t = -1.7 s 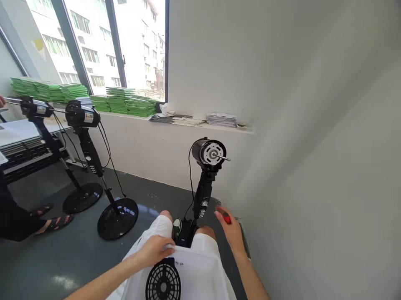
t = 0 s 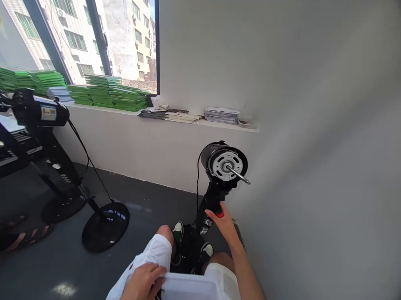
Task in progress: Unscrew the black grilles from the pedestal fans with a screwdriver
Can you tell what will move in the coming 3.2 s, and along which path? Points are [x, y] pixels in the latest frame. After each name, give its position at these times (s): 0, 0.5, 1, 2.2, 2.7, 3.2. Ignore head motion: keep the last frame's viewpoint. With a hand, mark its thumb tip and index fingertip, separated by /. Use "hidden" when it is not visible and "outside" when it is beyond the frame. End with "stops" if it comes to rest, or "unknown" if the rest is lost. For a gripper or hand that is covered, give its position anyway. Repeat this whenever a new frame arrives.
round black plastic grille: outside outside outside [167, 293] outside [197, 266]
red-handled screwdriver: hidden [211, 226] [220, 237] outside outside outside
white plastic tray: [190, 289] outside outside outside stops
left hand: [159, 283]/[166, 277] outside [161, 283]/[169, 276] [156, 272]/[160, 248] outside/[178, 284] [181, 266]/[186, 235]

